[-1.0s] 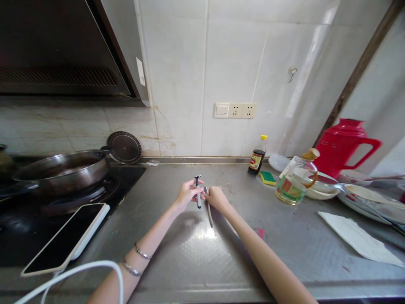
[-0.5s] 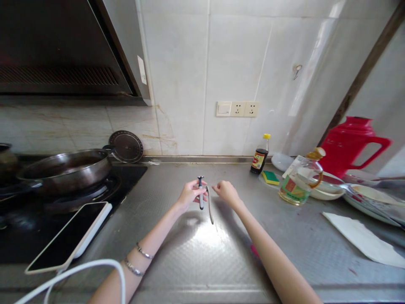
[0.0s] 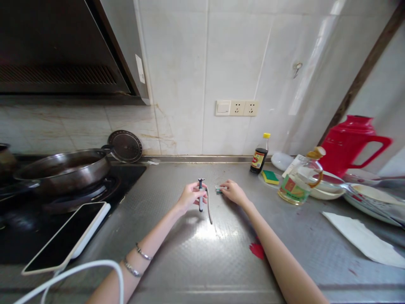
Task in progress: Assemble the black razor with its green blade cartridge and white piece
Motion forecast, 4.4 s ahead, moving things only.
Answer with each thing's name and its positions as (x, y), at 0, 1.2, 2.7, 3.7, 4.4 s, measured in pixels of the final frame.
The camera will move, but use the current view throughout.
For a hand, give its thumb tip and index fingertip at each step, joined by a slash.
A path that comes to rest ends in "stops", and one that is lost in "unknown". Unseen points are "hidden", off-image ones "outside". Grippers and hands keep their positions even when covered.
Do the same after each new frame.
black and silver razor handle: (201, 196) (202, 197) (202, 195) (203, 195) (211, 195)
green blade cartridge: (218, 188) (221, 187) (212, 190) (214, 180) (210, 181)
left hand: (207, 193)/(206, 188) (209, 194)/(208, 189) (209, 191)/(206, 187) (208, 188)/(208, 187) (218, 197)/(211, 195)
right hand: (222, 189)/(220, 188) (223, 188)/(222, 189) (216, 191)/(211, 190) (219, 182)/(216, 184) (217, 183)/(213, 184)

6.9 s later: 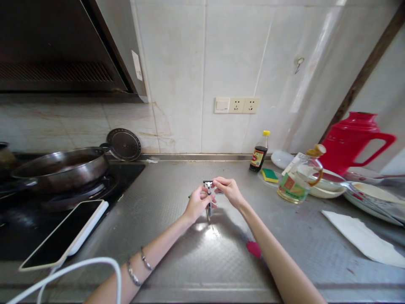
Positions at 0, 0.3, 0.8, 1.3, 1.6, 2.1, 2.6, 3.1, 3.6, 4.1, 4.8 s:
black and silver razor handle: (209, 196) (208, 196) (209, 196) (201, 192) (199, 190) (198, 189) (202, 189) (199, 194) stops
green blade cartridge: (208, 182) (208, 181) (208, 180) (206, 176) (200, 172) (196, 172) (199, 176) (197, 183) stops
green blade cartridge: hidden hidden hidden hidden hidden hidden (192, 195) (192, 195) (192, 195) (192, 194) (207, 193)
left hand: (217, 194)/(209, 193) (216, 194)/(209, 193) (215, 193)/(210, 193) (207, 185)/(207, 186) (201, 181)/(204, 180) (197, 180)/(203, 182) (191, 183)/(194, 183) (191, 197)/(188, 196) (189, 196)/(189, 197) (188, 196)/(189, 197) (203, 195)/(204, 196)
right hand: (214, 182)/(211, 186) (214, 183)/(211, 187) (215, 181)/(211, 184) (214, 181)/(209, 178) (209, 184)/(207, 186) (198, 197)/(203, 206) (202, 196)/(205, 204) (198, 198)/(201, 200) (200, 200)/(201, 200) (207, 191)/(209, 198) (209, 190)/(209, 194)

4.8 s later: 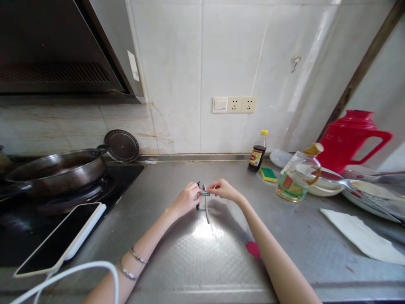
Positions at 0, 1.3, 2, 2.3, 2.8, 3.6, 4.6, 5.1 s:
green blade cartridge: (205, 193) (220, 184) (218, 188) stops
right hand: (208, 191)/(207, 194) (220, 184)/(222, 187) (219, 187)/(221, 189) (219, 188)/(221, 190) stops

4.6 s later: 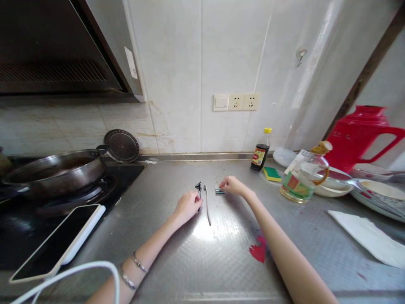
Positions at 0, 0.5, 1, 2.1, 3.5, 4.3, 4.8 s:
black and silver razor handle: (200, 198) (200, 198) (200, 198) (201, 187) (245, 199) (246, 201) (248, 203)
green blade cartridge: (198, 185) (198, 185) (198, 185) (200, 173) (239, 186) stops
white toothbrush: (207, 204) (207, 204) (207, 204) (207, 204) (207, 204) (217, 196) (240, 194)
left hand: (201, 200)/(200, 203) (200, 200)/(200, 204) (200, 200)/(200, 203) (201, 198)/(199, 199) (210, 207)/(204, 209) (216, 202)/(214, 202) (232, 200)/(226, 200)
right hand: (222, 189)/(220, 190) (221, 190)/(220, 191) (222, 189)/(220, 190) (202, 186)/(208, 196) (245, 198)/(249, 205) (222, 194)/(226, 205) (240, 190)/(242, 201)

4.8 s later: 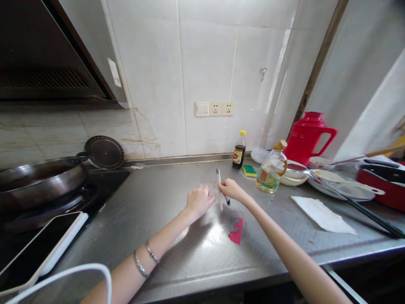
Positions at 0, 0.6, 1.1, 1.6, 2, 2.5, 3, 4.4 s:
black and silver razor handle: (227, 198) (227, 198) (227, 198) (227, 198) (227, 198) (227, 198) (223, 189) (229, 187)
green blade cartridge: (204, 188) (204, 188) (204, 188) (218, 187) (236, 185) (244, 188) hidden hidden
white toothbrush: (220, 189) (235, 196) (235, 196) (235, 198) (235, 198) (235, 198) (233, 196) (238, 193)
clear plastic cartridge case: (204, 188) (204, 188) (204, 188) (218, 187) (236, 186) (244, 188) hidden hidden
left hand: (213, 195)/(208, 195) (203, 195)/(203, 181) (204, 194)/(204, 182) (217, 195)/(217, 180) (222, 190)/(221, 185) (227, 196)/(225, 197) (231, 195)/(226, 193) (233, 191)/(230, 193)
right hand: (220, 186)/(222, 195) (233, 193)/(239, 199) (230, 192)/(238, 198) (225, 198)/(217, 183) (240, 194)/(233, 183) (249, 194)/(241, 183) (234, 196)/(240, 201) (238, 195)/(243, 202)

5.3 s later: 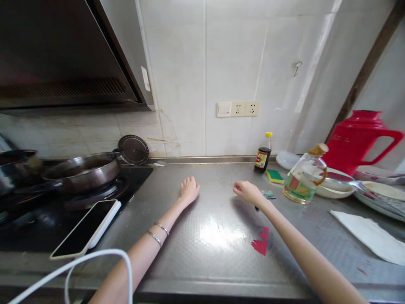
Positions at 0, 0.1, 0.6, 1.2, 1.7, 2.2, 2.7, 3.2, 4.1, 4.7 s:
black and silver razor handle: (253, 195) (252, 195) (252, 195) (252, 195) (252, 195) (252, 195) (253, 196) (241, 187) (218, 189) (199, 191)
green blade cartridge: (247, 187) (247, 187) (247, 187) (247, 187) (247, 187) (247, 187) (247, 187) (239, 177) (215, 181) (197, 182)
left hand: (197, 185)/(195, 183) (193, 187)/(190, 184) (190, 189)/(189, 188) (190, 190)/(190, 188) (190, 190)/(190, 188) (186, 188)/(189, 186) (186, 187)/(189, 187) (195, 188)/(199, 188) (218, 204)/(216, 208) (199, 197)/(198, 201)
right hand: (236, 189)/(236, 191) (228, 190)/(227, 188) (222, 192)/(221, 188) (223, 192)/(222, 187) (226, 189)/(224, 183) (252, 188)/(254, 191) (252, 194)/(252, 194) (240, 185)/(243, 190) (216, 191)/(218, 192) (225, 183)/(226, 190)

